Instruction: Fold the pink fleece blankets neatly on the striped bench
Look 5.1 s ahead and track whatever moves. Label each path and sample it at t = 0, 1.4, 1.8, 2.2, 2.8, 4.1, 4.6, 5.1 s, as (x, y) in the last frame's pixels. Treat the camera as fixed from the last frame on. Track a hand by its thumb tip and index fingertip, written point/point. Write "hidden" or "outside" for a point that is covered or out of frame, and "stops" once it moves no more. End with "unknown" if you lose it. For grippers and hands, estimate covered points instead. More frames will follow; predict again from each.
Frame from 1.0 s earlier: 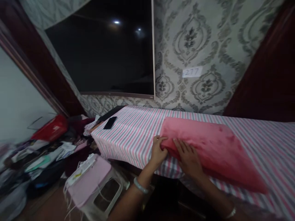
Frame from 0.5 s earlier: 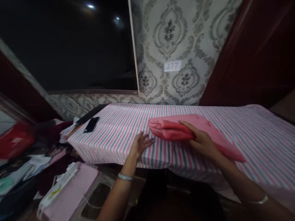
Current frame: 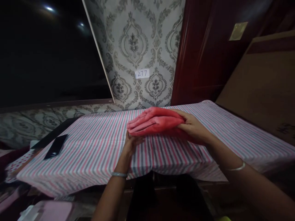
folded pink fleece blanket: (159, 123) (150, 124) (152, 133) stops
left hand: (139, 135)/(131, 125) (130, 126)/(130, 122) (131, 145)/(129, 139) unknown
right hand: (174, 124)/(165, 112) (171, 120)/(168, 118) (177, 139)/(172, 135) (179, 143)/(175, 136) (177, 145)/(174, 136) (168, 130)/(166, 123) unknown

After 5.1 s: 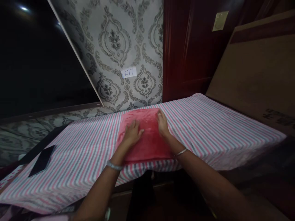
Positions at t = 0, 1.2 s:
left hand: (141, 130)/(138, 122) (134, 121)/(130, 117)
right hand: (159, 114)/(158, 109) (151, 113)/(151, 109)

